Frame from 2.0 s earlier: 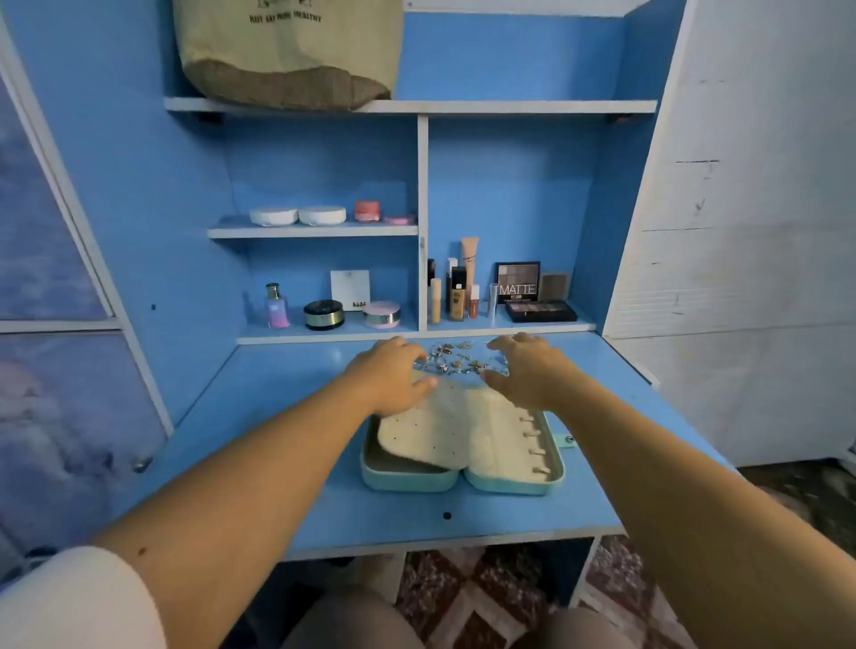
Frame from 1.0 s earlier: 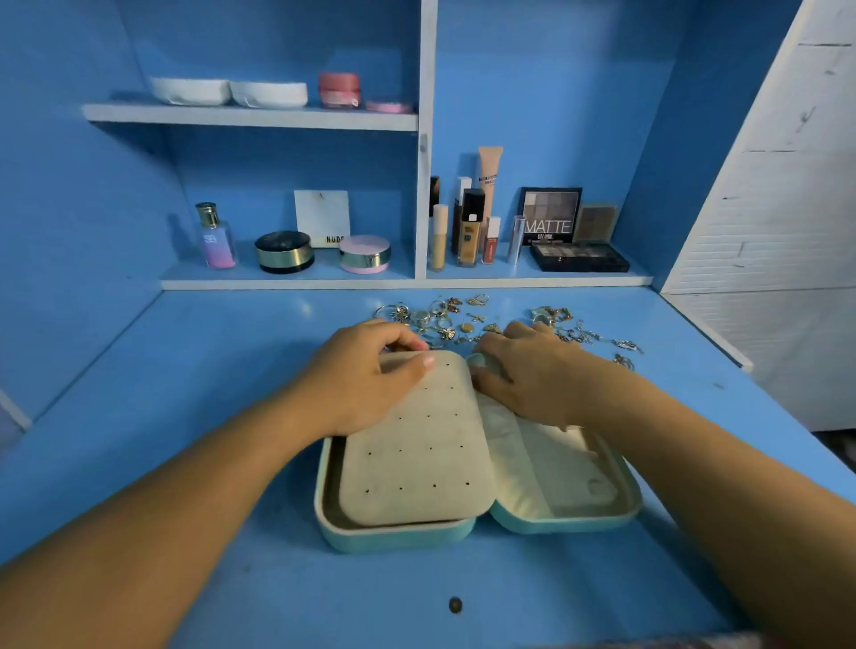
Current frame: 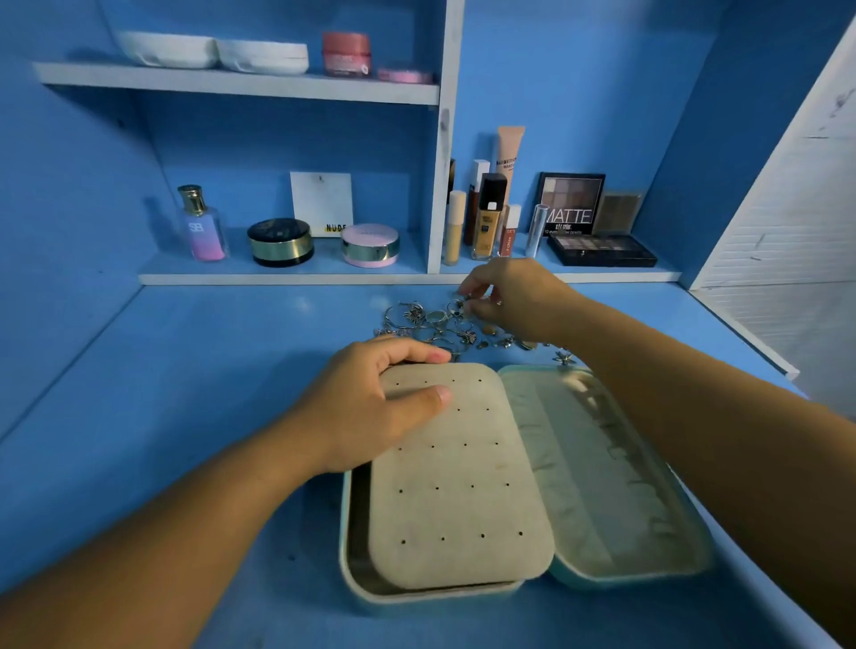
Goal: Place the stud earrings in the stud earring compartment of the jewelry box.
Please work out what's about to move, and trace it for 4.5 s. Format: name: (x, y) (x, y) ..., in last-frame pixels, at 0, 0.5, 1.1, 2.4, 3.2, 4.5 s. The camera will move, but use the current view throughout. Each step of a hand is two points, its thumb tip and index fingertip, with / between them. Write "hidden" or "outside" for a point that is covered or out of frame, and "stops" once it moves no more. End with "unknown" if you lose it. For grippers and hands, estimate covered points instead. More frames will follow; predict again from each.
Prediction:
beige perforated earring flap of the jewelry box: (457, 471) (454, 470) (447, 469) (618, 473) (608, 466) (558, 463)
green stone stud earring: hidden hidden (525, 338) (558, 390) hidden (478, 368)
left hand: (450, 394)/(452, 357) (452, 390)/(456, 356) (452, 388)/(454, 363) (571, 511)/(569, 432) (576, 400)/(569, 386) (497, 379)/(494, 368)
right hand: (467, 300)/(461, 289) (468, 311)/(462, 302) (527, 331)/(521, 323) (555, 379)/(559, 382) (587, 373)/(588, 362) (540, 378)/(534, 353)

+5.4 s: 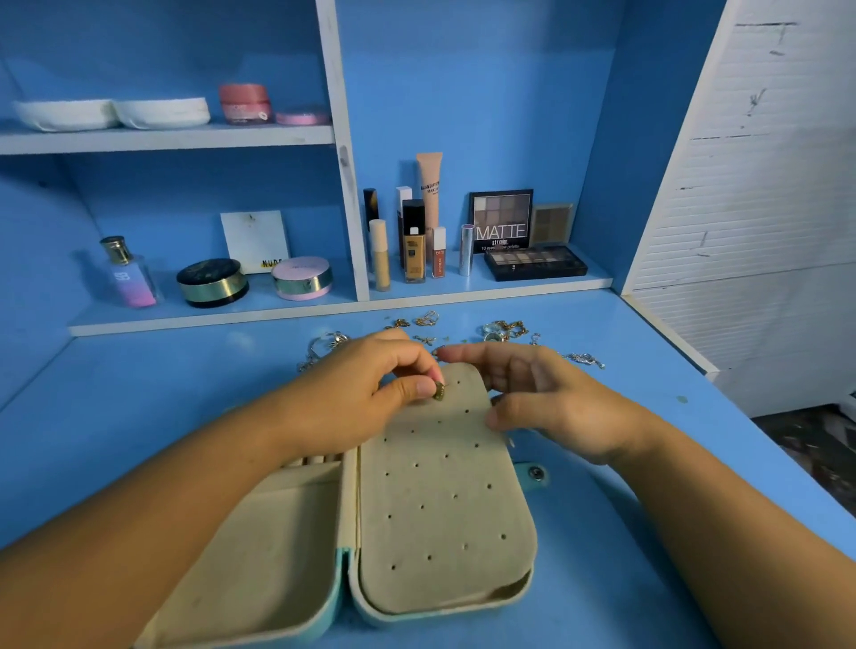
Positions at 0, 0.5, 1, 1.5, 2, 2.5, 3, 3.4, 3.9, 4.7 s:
beige perforated earring flap of the jewelry box: (444, 479) (442, 475) (441, 475) (417, 463) (363, 459) (351, 460) (341, 461) (345, 457) stops
green stone stud earring: (439, 391) (445, 378) (449, 379) (418, 357) (363, 345) (350, 344) (343, 344) hidden hidden hidden
left hand: (438, 383)/(447, 391) (443, 371)/(446, 380) (452, 369)/(443, 381) (414, 345)/(451, 314) (361, 335)/(381, 295) (345, 335)/(362, 295) stops
right hand: (482, 415)/(440, 359) (484, 398)/(438, 352) (485, 398)/(438, 346) (451, 394)/(424, 373) (508, 341)/(496, 331) (446, 331)/(445, 328) (421, 302)/(419, 311) (375, 338)/(373, 342) (369, 338)/(363, 342) (372, 337)/(365, 343)

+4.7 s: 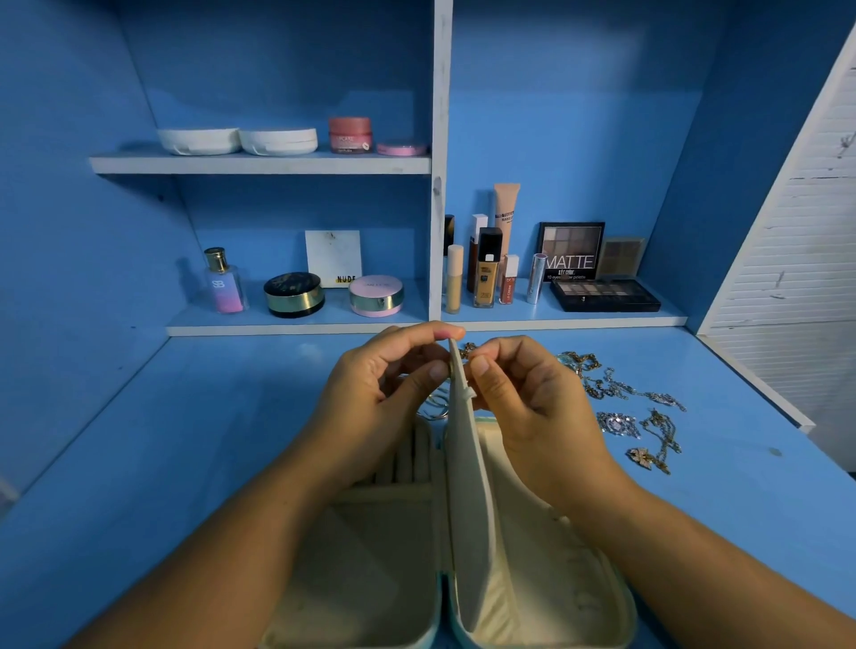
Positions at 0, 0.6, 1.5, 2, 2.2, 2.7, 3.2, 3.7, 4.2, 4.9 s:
beige perforated earring flap of the jewelry box: (469, 482) (472, 481) (477, 483) (487, 486) (529, 496) (533, 523) stops
green stone stud earring: hidden (452, 369) (455, 370) (467, 373) (518, 389) (540, 434) stops
green stone stud earring: hidden hidden hidden hidden (485, 382) (485, 382) (484, 377) (487, 446) stops
left hand: (450, 364)/(467, 328) (459, 364)/(468, 325) (454, 363)/(471, 326) (464, 358)/(486, 320) (474, 410)/(475, 357) (477, 469)/(464, 392) (475, 467)/(461, 395) (472, 469)/(462, 397) (470, 476)/(466, 398) (479, 468)/(466, 395)
right hand: (471, 363)/(465, 368) (465, 364)/(454, 367) (466, 367)/(460, 366) (502, 341)/(488, 340) (527, 380)/(500, 355) (515, 396)/(510, 397) (480, 365)/(477, 361) (482, 451)/(480, 449) (556, 364)/(547, 361) (530, 363)/(528, 362)

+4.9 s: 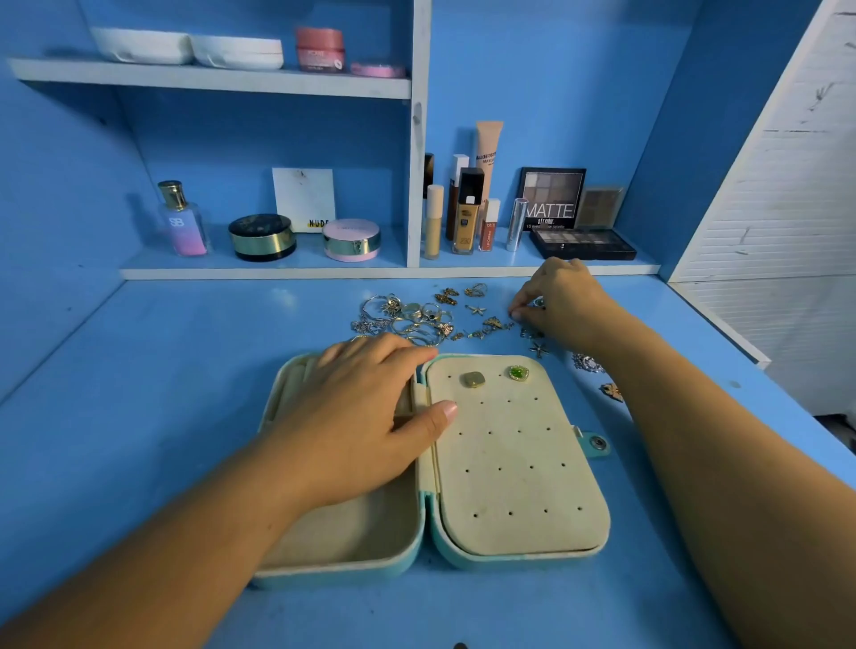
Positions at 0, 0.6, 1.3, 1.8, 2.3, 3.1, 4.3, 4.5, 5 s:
beige perforated earring flap of the jewelry box: (514, 448) (514, 448) (514, 448) (520, 448) (519, 444) (525, 443) (505, 413) (495, 413) (474, 408)
green stone stud earring: (472, 380) (472, 380) (475, 362) (490, 375) (488, 365) (488, 362) (467, 333) (462, 330) (448, 325)
left hand: (462, 396)/(447, 331) (466, 410)/(463, 351) (473, 354)/(478, 360) (497, 371)/(492, 369) (502, 374)/(509, 348) (487, 353)/(513, 349) (465, 320)/(508, 255) (458, 319)/(503, 270) (446, 313)/(480, 263)
right hand: (510, 307)/(507, 306) (510, 343)/(516, 351) (509, 330)/(515, 347) (542, 300)/(539, 313) (536, 308)/(530, 322) (534, 301)/(531, 315) (557, 292)/(548, 298) (521, 313)/(524, 322) (506, 373)/(495, 373)

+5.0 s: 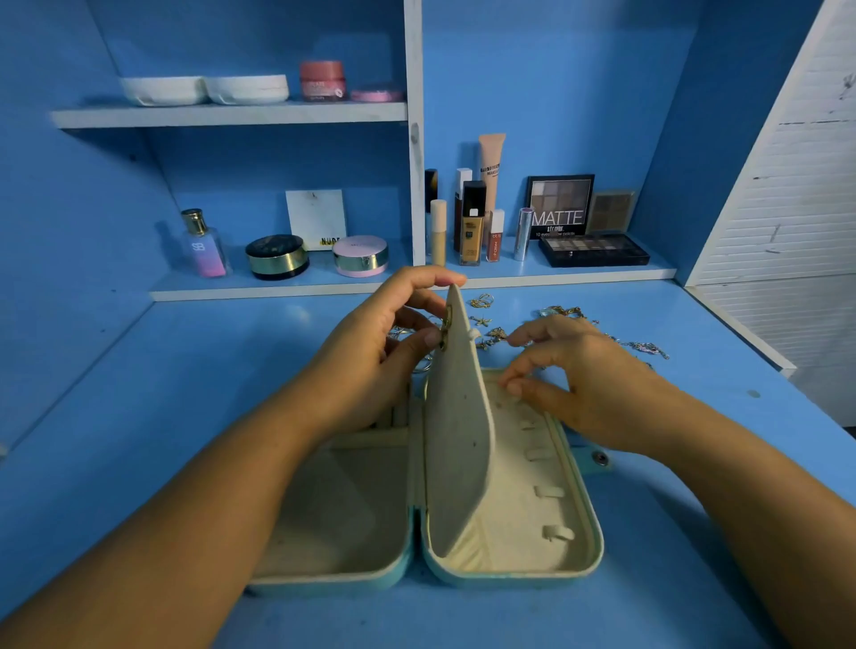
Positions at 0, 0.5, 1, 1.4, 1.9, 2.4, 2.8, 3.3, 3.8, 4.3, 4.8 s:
beige perforated earring flap of the jewelry box: (457, 422) (456, 421) (444, 421) (447, 422) (452, 421) (454, 421) (495, 432) (508, 463) stops
green stone stud earring: (443, 339) (442, 335) (437, 334) (438, 333) (441, 337) (444, 338) (492, 387) stops
silver starfish stud earring: (480, 321) (480, 321) (480, 321) (480, 321) (480, 321) (480, 321) (480, 321) (480, 321) (480, 321) (480, 321) (485, 375)
left hand: (440, 327)/(468, 278) (442, 326)/(465, 279) (431, 331)/(455, 281) (437, 332)/(463, 278) (439, 330)/(464, 278) (440, 332)/(464, 279) (456, 343)/(478, 296) (466, 431)/(462, 365) (449, 428)/(456, 360) (454, 424)/(454, 355) (460, 423)/(455, 358)
right hand: (504, 385)/(493, 385) (496, 403)/(491, 399) (485, 341)/(485, 349) (461, 332)/(455, 337) (455, 332)/(449, 344) (453, 333)/(450, 339) (519, 284)/(484, 304) (510, 398)/(497, 370) (554, 322)/(541, 317) (482, 308)/(485, 305) (484, 375)/(480, 378)

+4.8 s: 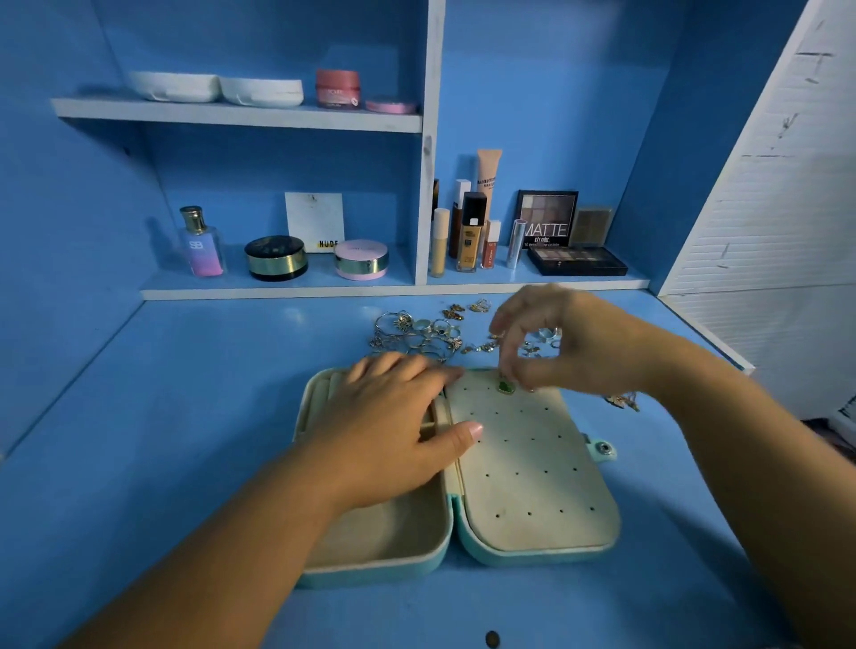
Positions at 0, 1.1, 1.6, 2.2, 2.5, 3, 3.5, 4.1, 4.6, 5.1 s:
silver starfish stud earring: (506, 373) (501, 423) (501, 423) (501, 423) (501, 423) (492, 395) (484, 386) (470, 376) (459, 367) hidden
left hand: (486, 418)/(471, 358) (484, 422)/(470, 360) (484, 419)/(471, 359) (491, 432)/(489, 371) (518, 438)/(515, 402) (498, 384)/(498, 390) (495, 384)/(483, 373) (484, 361)/(477, 360) (479, 372)/(480, 351) (471, 366)/(481, 358)
right hand: (504, 374)/(502, 377) (539, 336)/(528, 331) (536, 343)/(525, 336) (530, 333)/(523, 331) (536, 355)/(532, 363) (537, 340)/(536, 350) (530, 339)/(530, 352) (533, 337)/(532, 342) (530, 339)/(526, 341) (528, 341)/(525, 346)

